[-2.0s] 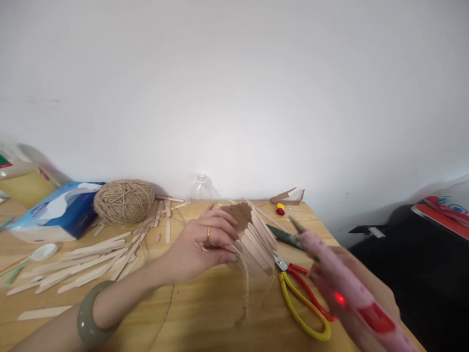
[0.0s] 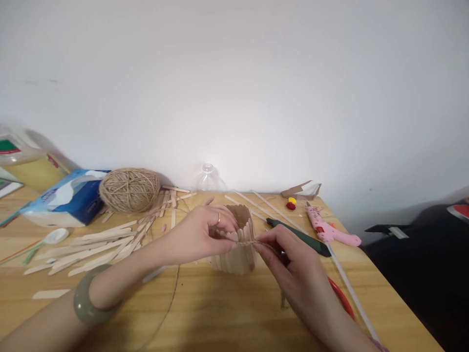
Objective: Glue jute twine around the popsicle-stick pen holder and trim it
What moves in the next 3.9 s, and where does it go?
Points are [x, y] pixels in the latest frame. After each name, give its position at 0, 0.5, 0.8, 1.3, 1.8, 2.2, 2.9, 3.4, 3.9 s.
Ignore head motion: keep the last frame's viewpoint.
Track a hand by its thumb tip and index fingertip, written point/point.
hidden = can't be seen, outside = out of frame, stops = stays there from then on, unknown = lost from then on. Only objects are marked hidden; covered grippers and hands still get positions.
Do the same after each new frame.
popsicle-stick pen holder: [234, 241] [236, 248] [239, 274] [235, 273] [230, 278] [230, 275] [238, 279] [245, 262] [237, 249]
braided jute twine: [249, 242] [245, 248] [244, 266] [241, 259] [245, 260] [247, 256] [244, 251] [250, 240] [246, 253]
left hand: [235, 246]/[231, 247] [235, 252]/[232, 252] [234, 274]/[223, 267] [225, 226]/[244, 244] [243, 278]/[236, 258] [242, 263]/[226, 255] [236, 227]/[230, 246] [239, 231]/[222, 243] [231, 252]/[224, 255]
right hand: [259, 242]/[256, 251] [253, 243]/[259, 251] [250, 259]/[254, 222] [250, 260]/[259, 247] [244, 254]/[250, 244] [247, 257]/[247, 239] [256, 245]/[256, 240] [277, 234]/[264, 218] [263, 243]/[257, 245]

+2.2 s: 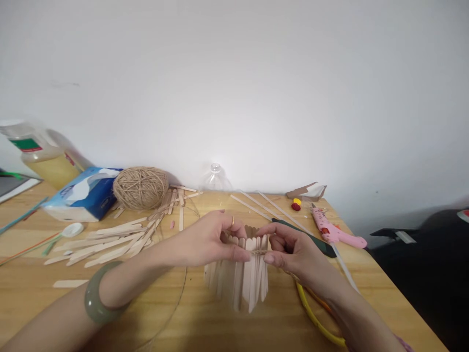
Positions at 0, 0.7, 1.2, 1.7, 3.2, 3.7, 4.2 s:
popsicle-stick pen holder: [240, 270] [249, 273] [256, 258] [246, 247] [246, 233] [296, 274] [287, 261]
pink hot glue gun: [330, 231] [330, 231] [330, 231] [330, 231] [342, 232] [389, 271] [367, 280]
braided jute twine: [256, 252] [254, 248] [260, 237] [255, 251] [262, 239] [301, 254] [295, 258]
left hand: [253, 259]/[236, 251] [248, 224]/[240, 243] [251, 228]/[234, 239] [241, 249]/[234, 251] [236, 249]/[234, 248] [283, 282]/[282, 273] [280, 274]/[275, 267]
right hand: [257, 254]/[255, 238] [266, 242]/[265, 238] [286, 232]/[272, 217] [271, 241]/[265, 243] [345, 237]/[349, 235] [334, 267]/[341, 258] [322, 272]/[323, 267]

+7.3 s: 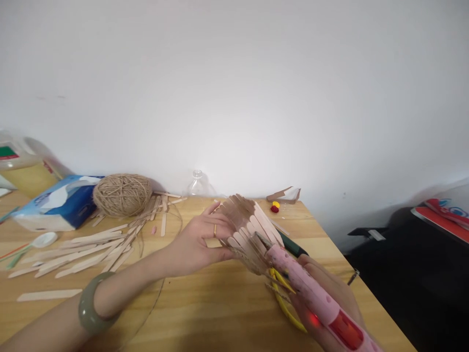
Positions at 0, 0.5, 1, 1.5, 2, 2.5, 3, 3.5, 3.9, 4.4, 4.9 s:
popsicle-stick pen holder: [249, 233] [248, 233] [244, 227] [226, 238] [215, 229] [214, 234] [218, 240] [218, 242] [214, 246] [222, 225] [223, 223]
pink hot glue gun: hidden hidden [323, 239] [301, 227] [304, 232] stops
braided jute twine: [253, 264] [256, 267] [258, 266] [220, 259] [216, 238] [223, 232] [226, 235] [225, 239] [222, 244] [224, 242] [227, 243]
left hand: [240, 252]/[238, 254] [240, 253]/[234, 255] [228, 244]/[227, 242] [214, 244]/[207, 242] [212, 233]/[198, 228] [210, 238]/[204, 234] [208, 245]/[207, 240] [206, 250]/[204, 244] [202, 255]/[202, 248] [202, 244]/[213, 241] [221, 250]/[220, 246]

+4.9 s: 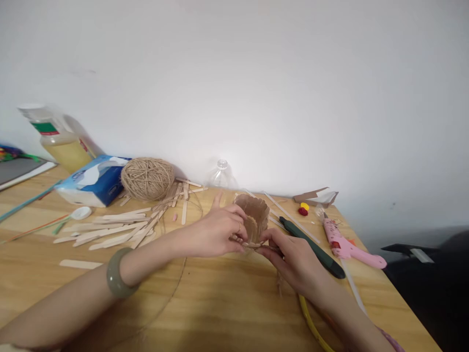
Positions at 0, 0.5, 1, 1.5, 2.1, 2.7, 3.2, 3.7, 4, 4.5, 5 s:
popsicle-stick pen holder: [249, 223] [250, 221] [249, 222] [249, 223] [252, 241] [252, 249] [252, 225] [253, 228] [253, 223] [251, 226] [248, 232]
pink hot glue gun: [342, 245] [342, 245] [342, 245] [342, 245] [342, 245] [342, 245] [342, 245] [342, 245] [340, 240] [344, 267] [353, 326]
braided jute twine: [253, 245] [253, 244] [254, 240] [252, 244] [256, 241] [252, 249] [247, 241] [264, 247] [290, 256] [277, 256] [240, 272]
left hand: [246, 252]/[245, 248] [246, 243]/[243, 246] [233, 247]/[248, 230] [248, 253]/[247, 244] [256, 258]/[240, 246] [246, 264]/[230, 247] [236, 253]/[245, 237] [234, 201]/[233, 216] [275, 254]/[280, 250] [270, 254]/[270, 249] [217, 279]/[225, 281]
right hand: [260, 246]/[259, 246] [260, 245]/[260, 244] [261, 242]/[262, 237] [261, 244]/[259, 243] [271, 241]/[268, 242] [268, 242]/[263, 224] [257, 240]/[255, 235] [380, 256]/[363, 237] [356, 253]/[347, 235] unknown

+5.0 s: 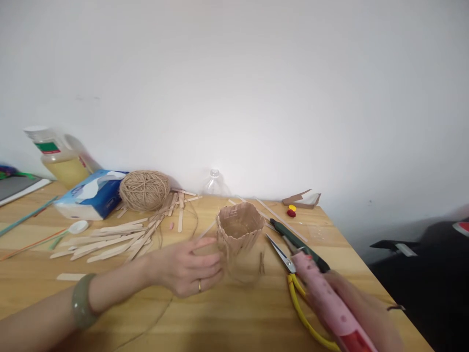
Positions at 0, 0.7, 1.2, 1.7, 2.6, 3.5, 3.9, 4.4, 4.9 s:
popsicle-stick pen holder: [240, 233] [236, 227] [239, 228] [239, 230] [242, 232] [244, 245] [239, 256] [222, 250] [219, 247]
pink hot glue gun: [330, 305] [279, 306] [271, 304] [269, 302] [285, 301] [316, 243] [321, 225] [315, 224] [313, 226]
braided jute twine: [233, 269] [242, 250] [234, 252] [233, 253] [234, 261] [230, 277] [223, 280] [228, 255] [229, 247]
left hand: [212, 277]/[220, 279] [231, 245]/[225, 246] [231, 247]/[226, 250] [232, 250]/[225, 252] [229, 254]/[225, 253] [224, 257]/[220, 260] [223, 263]/[212, 255] [222, 249]/[209, 242] [221, 251]/[206, 241]
right hand: [317, 290]/[307, 279] [285, 295]/[274, 297] [281, 295]/[272, 302] [283, 293]/[278, 307] [290, 290]/[291, 307] [314, 249]/[311, 238] [321, 230]/[321, 224] [318, 212]/[317, 214] [240, 252]/[243, 270]

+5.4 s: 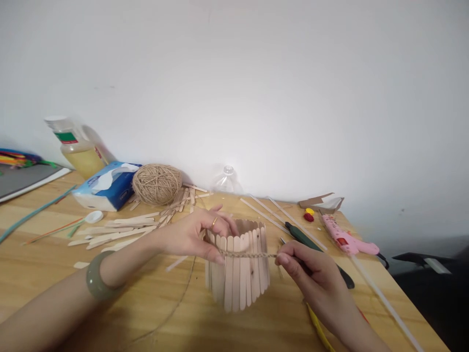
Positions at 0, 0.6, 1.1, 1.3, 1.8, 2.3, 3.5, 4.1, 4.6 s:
popsicle-stick pen holder: [237, 264] [246, 273] [248, 275] [249, 278] [249, 243] [249, 233] [248, 236] [251, 236] [251, 241]
braided jute twine: [249, 255] [250, 262] [248, 268] [249, 270] [250, 259] [249, 248] [251, 251] [253, 253] [253, 263]
left hand: [230, 266]/[217, 251] [227, 283]/[209, 254] [227, 286]/[207, 265] [225, 288]/[206, 267] [219, 258]/[233, 258] [242, 257]/[240, 256] [251, 269]/[245, 256] [238, 254]/[235, 258] [241, 255]/[238, 263]
right hand: [277, 249]/[284, 273] [274, 252]/[282, 275] [272, 255]/[282, 265] [272, 259]/[282, 264] [263, 258]/[271, 257] [259, 249]/[266, 250] [260, 255]/[264, 251] [270, 264]/[269, 258] [261, 265]/[263, 262]

